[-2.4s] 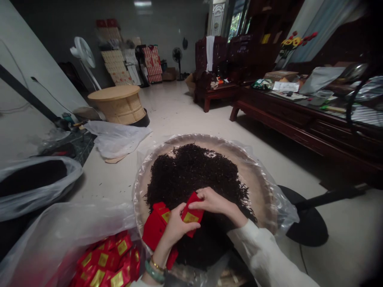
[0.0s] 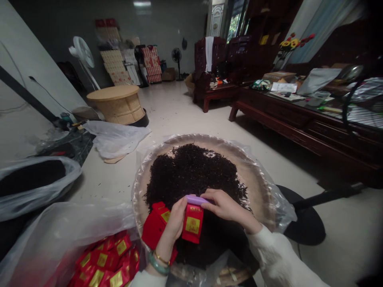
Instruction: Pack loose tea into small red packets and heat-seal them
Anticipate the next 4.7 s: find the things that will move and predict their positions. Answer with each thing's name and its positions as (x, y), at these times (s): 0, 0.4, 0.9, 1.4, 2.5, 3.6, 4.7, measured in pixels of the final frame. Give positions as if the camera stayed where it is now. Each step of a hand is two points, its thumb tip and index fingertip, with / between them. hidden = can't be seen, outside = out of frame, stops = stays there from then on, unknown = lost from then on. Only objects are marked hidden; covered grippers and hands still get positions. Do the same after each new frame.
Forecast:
red tea packet with gold label: (193, 222) (191, 224) (192, 222) (194, 223) (191, 221) (139, 233) (122, 244)
purple heat sealer: (199, 201) (198, 201) (199, 197) (199, 200) (202, 190) (224, 204) (224, 204)
left hand: (189, 197)/(195, 197) (189, 196)/(194, 199) (200, 210)/(199, 206) (194, 203)/(198, 208) (193, 203)/(194, 199) (164, 205)/(161, 200) (180, 211)/(181, 212)
right hand: (200, 203)/(199, 206) (198, 205)/(197, 205) (200, 200)/(198, 198) (198, 203)/(196, 203) (200, 196)/(198, 188) (183, 195)/(176, 188) (178, 220)/(170, 208)

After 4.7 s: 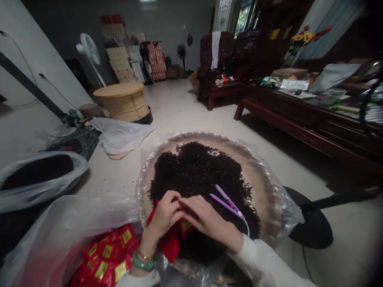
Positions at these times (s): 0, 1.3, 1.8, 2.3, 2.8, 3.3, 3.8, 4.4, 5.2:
red tea packet with gold label: (184, 223) (191, 214) (189, 205) (174, 196) (173, 197) (176, 196) (178, 194) (189, 193) (184, 196)
handful of dark tea leaves: hidden hidden hidden hidden hidden hidden (204, 191) (201, 180) (191, 186)
left hand: (183, 207)/(185, 208) (190, 205)/(193, 197) (184, 212)/(188, 193) (177, 199)/(171, 187) (177, 200)/(171, 187) (178, 200)/(172, 188) (180, 199)/(176, 187) (188, 199)/(185, 183) (188, 197)/(181, 185)
right hand: (182, 216)/(174, 204) (193, 207)/(187, 217) (199, 191)/(184, 208) (181, 218)/(183, 195) (189, 235)/(182, 214) (188, 222)/(185, 213) (203, 178)/(196, 177) (216, 165)/(199, 167) (193, 182)/(186, 174)

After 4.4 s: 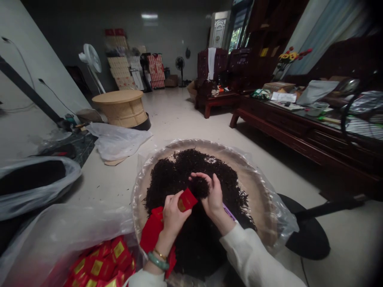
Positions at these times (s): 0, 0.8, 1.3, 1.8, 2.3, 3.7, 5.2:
red tea packet with gold label: (186, 201) (181, 204) (184, 205) (191, 208) (189, 220) (191, 222) (174, 212)
handful of dark tea leaves: (199, 187) (188, 193) hidden hidden hidden hidden hidden
left hand: (185, 208)/(183, 191) (185, 206)/(178, 193) (189, 216)/(181, 192) (196, 223)/(193, 202) (188, 204)/(192, 205) (197, 212)/(195, 207) (168, 201)/(171, 198)
right hand: (213, 172)/(197, 175) (191, 190)/(184, 182) (192, 197)/(185, 192) (191, 198)/(186, 191) (191, 204)/(183, 193) (187, 203)/(193, 210) (190, 240)/(176, 211)

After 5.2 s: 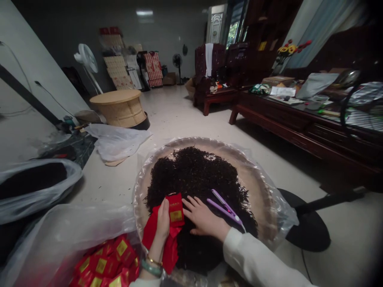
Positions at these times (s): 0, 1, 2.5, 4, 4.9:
red tea packet with gold label: (175, 210) (173, 212) (173, 208) (177, 209) (197, 228)
left hand: (168, 199)/(172, 196) (170, 203)/(174, 208) (172, 198)/(174, 199) (177, 198)/(175, 187) (211, 223)/(206, 217)
right hand: (191, 237)/(177, 210) (199, 199)/(193, 201) (185, 187)/(178, 192) (182, 203)/(180, 208) (189, 206)/(194, 210)

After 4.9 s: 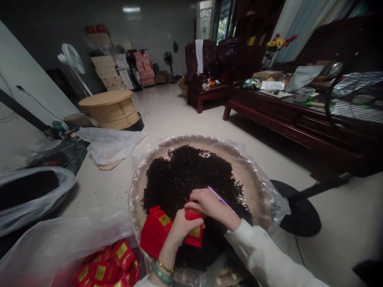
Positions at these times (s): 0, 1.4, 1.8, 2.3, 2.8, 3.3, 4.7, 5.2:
purple heat sealer: (218, 198) hidden (196, 205) (194, 203) (194, 204) (195, 205) (202, 195) (202, 195)
red tea packet with gold label: (193, 226) (191, 224) (191, 227) (190, 226) (191, 225) (190, 227) (190, 233) outside
left hand: (206, 221)/(202, 214) (187, 203)/(191, 200) (188, 203)/(192, 202) (198, 215)/(196, 210) (189, 205)/(191, 200) (186, 202)/(190, 200) (184, 208)/(188, 217) (154, 213)/(151, 208)

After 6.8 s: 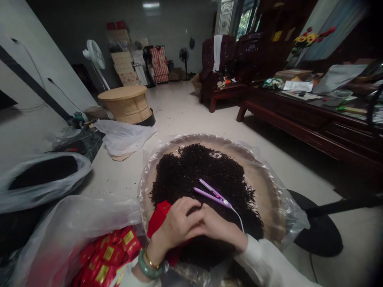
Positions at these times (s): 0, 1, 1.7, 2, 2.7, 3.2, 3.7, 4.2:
red tea packet with gold label: hidden (183, 206) (151, 200) (162, 201) (180, 201) (183, 204) (183, 205) (186, 206)
handful of dark tea leaves: hidden hidden hidden hidden (202, 192) (203, 195) (195, 194) (189, 191)
left hand: (207, 233)/(204, 216) (178, 212)/(184, 195) (155, 201)/(147, 190) (164, 200)/(159, 186) (177, 201)/(180, 191) (175, 193)/(177, 201) (182, 198)/(188, 198) (183, 198)/(184, 181)
right hand: (185, 226)/(190, 229) (185, 193)/(178, 209) (162, 205)/(160, 197) (176, 210)/(173, 203) (203, 180)/(195, 183) (211, 180)/(199, 182) (200, 188)/(194, 179) (196, 199)/(186, 186)

